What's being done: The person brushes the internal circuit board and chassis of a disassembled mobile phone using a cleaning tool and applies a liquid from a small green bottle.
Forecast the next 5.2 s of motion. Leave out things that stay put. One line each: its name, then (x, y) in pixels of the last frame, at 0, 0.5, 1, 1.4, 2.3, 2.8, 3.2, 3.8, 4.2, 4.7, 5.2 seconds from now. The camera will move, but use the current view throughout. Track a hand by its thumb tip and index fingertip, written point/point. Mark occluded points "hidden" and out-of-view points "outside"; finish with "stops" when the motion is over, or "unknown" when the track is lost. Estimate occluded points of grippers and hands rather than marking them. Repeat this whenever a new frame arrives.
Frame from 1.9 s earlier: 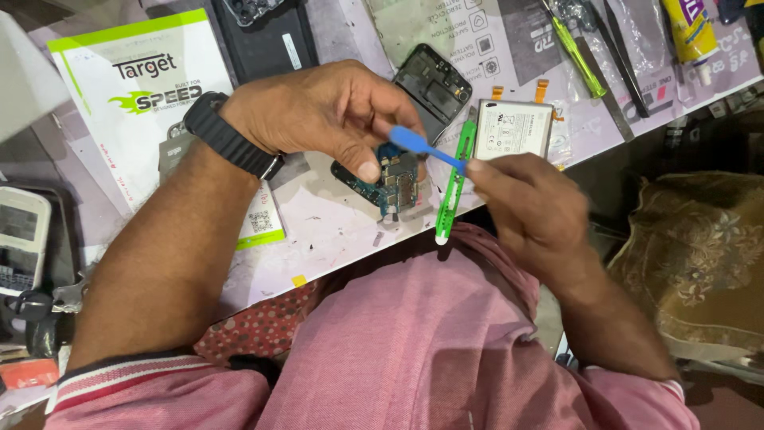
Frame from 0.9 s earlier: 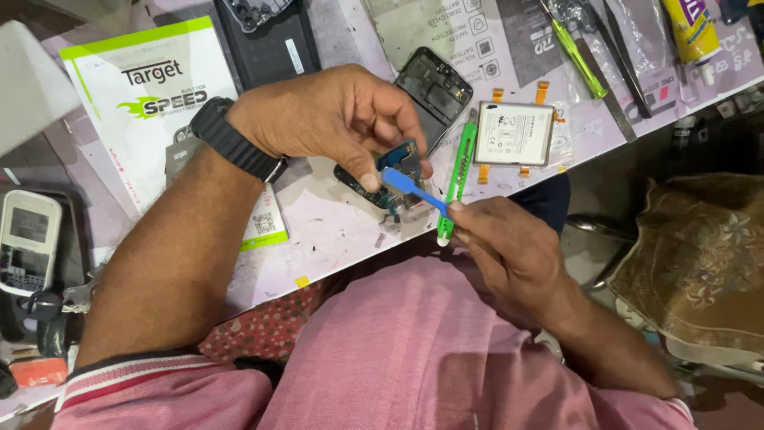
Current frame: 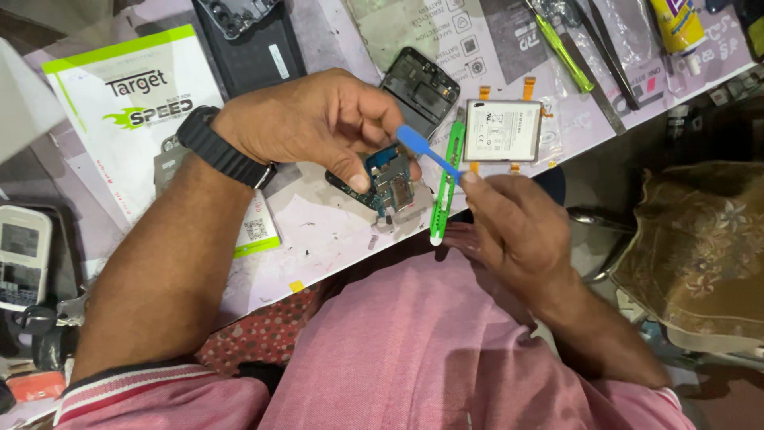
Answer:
blue toothbrush: (454, 172) (456, 184) (452, 171) (446, 183) (430, 199) (437, 208) (428, 191) (457, 187) (458, 202) (444, 196) (437, 183)
phone circuit board: (389, 179) (391, 177) (390, 177) (389, 179) (389, 167) (391, 166) (392, 172) (395, 163) (395, 157) (393, 152) (394, 151)
left hand: (362, 192)/(405, 157) (366, 189)/(409, 157) (366, 190)/(409, 158) (365, 189)/(408, 155) (364, 184)/(409, 149) (368, 183)/(411, 147) (368, 185)/(411, 148) (370, 178)/(422, 135) (373, 172)/(422, 134) stops
right hand: (462, 207)/(457, 180) (466, 220)/(468, 184) (474, 206)/(464, 178) (465, 211)/(462, 183) (451, 228)/(449, 205) (456, 228)/(453, 205) (451, 219)/(444, 196) (474, 212)/(469, 191) (475, 221)/(467, 198) (469, 224)/(460, 198) (461, 209)/(457, 186)

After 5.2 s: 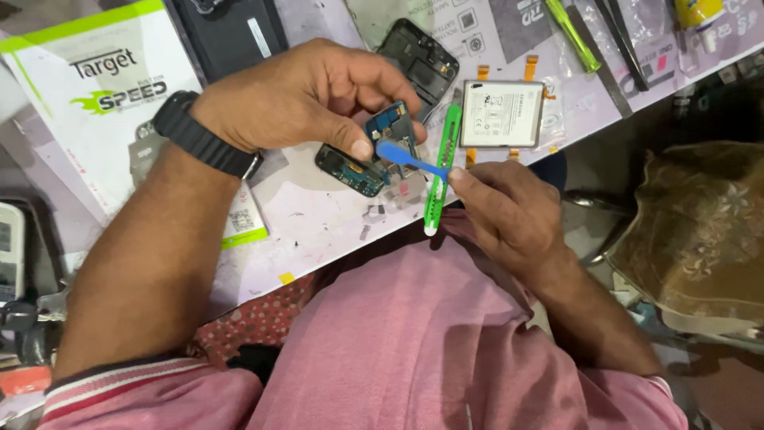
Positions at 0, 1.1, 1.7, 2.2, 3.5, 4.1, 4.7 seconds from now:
blue toothbrush: (438, 171) (463, 179) (460, 197) (458, 193) (442, 167) (446, 165) (443, 156)
phone circuit board: (393, 137) (396, 141) (396, 138) (398, 138) (393, 149) stops
right hand: (464, 198)/(459, 174) (482, 204)/(481, 179) (477, 230)/(477, 201) (469, 215)/(467, 195) (459, 195)/(455, 172) (469, 185)/(463, 163) (456, 193)/(450, 165)

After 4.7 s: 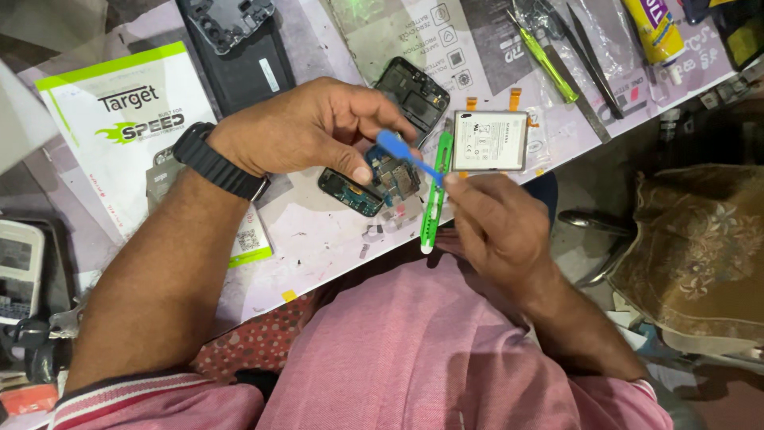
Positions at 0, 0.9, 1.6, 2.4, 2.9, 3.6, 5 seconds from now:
blue toothbrush: (434, 174) (442, 179) (448, 196) (427, 211) (456, 190) (446, 200) (438, 161)
phone circuit board: (393, 172) (392, 170) (389, 155) (390, 154) (389, 154) (387, 155) (387, 160)
left hand: (372, 182)/(416, 144) (371, 180)/(416, 143) (367, 171)/(411, 129) stops
right hand: (448, 209)/(441, 182) (467, 202)/(454, 179) (469, 214)/(465, 192) (454, 232)/(442, 211) (473, 218)/(469, 196) (468, 220)/(462, 199) (458, 193)/(452, 167)

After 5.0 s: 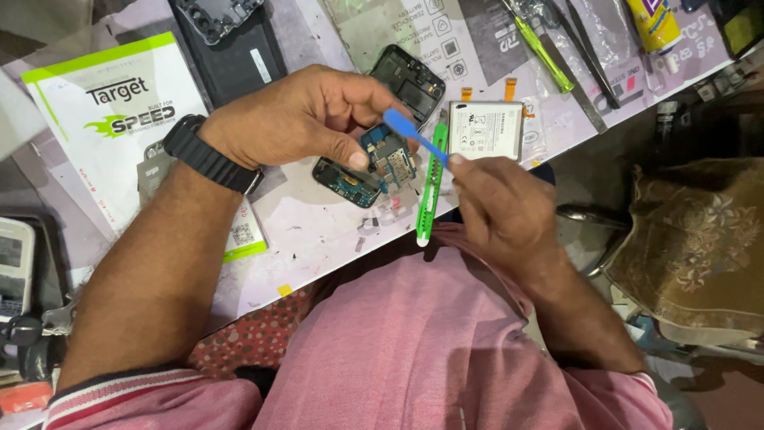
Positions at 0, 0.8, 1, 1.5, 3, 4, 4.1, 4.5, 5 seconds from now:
blue toothbrush: (441, 155) (440, 196) (447, 191) (431, 197) (446, 188) (450, 171) (458, 178) (517, 165) (446, 164)
phone circuit board: (388, 154) (389, 150) (389, 153) (388, 149) (390, 143) (389, 147) (391, 146) (396, 143) (400, 121)
left hand: (370, 167)/(414, 126) (366, 169)/(410, 127) (367, 167)/(410, 127) (369, 167)/(409, 127) (370, 159)/(412, 117) (370, 160)/(413, 120) (370, 161)/(412, 120) (370, 160)/(413, 116) (385, 138)/(413, 96)
right hand: (461, 188)/(455, 161) (456, 217)/(450, 196) (460, 215)/(453, 193) (457, 217)/(448, 196) (465, 211)/(462, 191) (473, 195)/(474, 175) (475, 197)/(477, 177) (520, 186)/(530, 161) (423, 161)/(446, 125)

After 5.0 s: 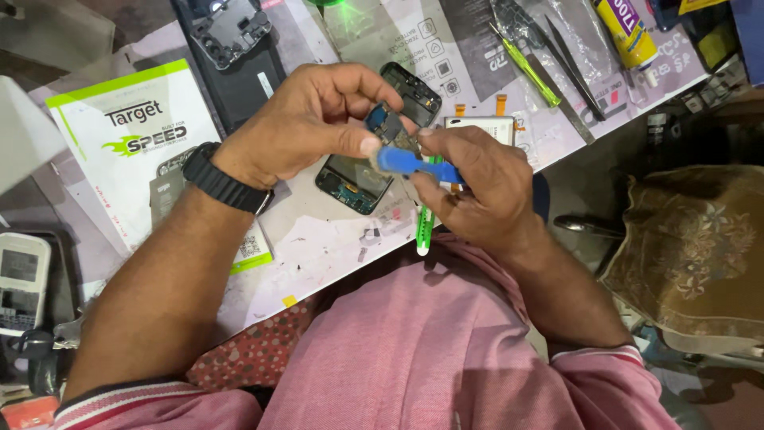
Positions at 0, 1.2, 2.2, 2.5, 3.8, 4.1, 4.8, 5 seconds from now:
blue toothbrush: (436, 170) (492, 76) (461, 136) (459, 136) hidden (498, 71) stops
phone circuit board: (392, 131) (411, 116) (409, 128) (407, 126) (416, 128) (418, 123) (418, 127) (426, 128)
green spray bottle: hidden outside outside outside outside (376, 21) (498, 242) (487, 214)
left hand: (378, 147)/(403, 108) (390, 138)/(411, 67) (388, 148)/(413, 88) (387, 146)/(413, 88) (395, 152)/(423, 97) (395, 149)/(425, 92) (396, 157)/(425, 91) (398, 156)/(430, 95)
right hand: (414, 168)/(434, 133) (439, 136)/(440, 104) (489, 158)/(487, 137) (487, 164)/(477, 141) outside unknown

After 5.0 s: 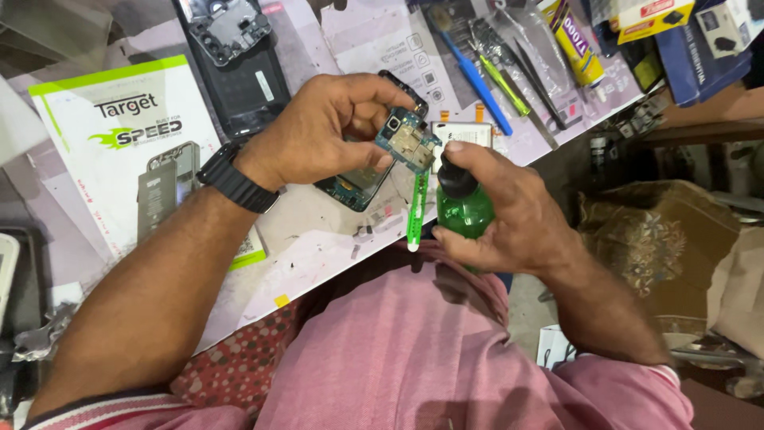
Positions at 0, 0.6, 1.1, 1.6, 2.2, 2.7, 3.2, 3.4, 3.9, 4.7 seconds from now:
blue toothbrush: (474, 76) (474, 76) (474, 76) (474, 76) (474, 76) (474, 76) (474, 76) (465, 66) (465, 101) (423, 147)
phone circuit board: (408, 140) (403, 143) (402, 147) (402, 147) (399, 138) (392, 138) (399, 141) (393, 141) (398, 135) (401, 133)
green spray bottle: (466, 210) (463, 213) (459, 211) (463, 207) (474, 228) (471, 10) outside hidden hidden hidden
right hand: (444, 231)/(459, 153) (432, 222)/(447, 145) (432, 224)/(450, 135) (434, 211)/(450, 126) (445, 239)/(463, 165) (465, 66)/outside outside (478, 87)/(487, 76) (489, 141)/(483, 114) (453, 185)/(438, 159)

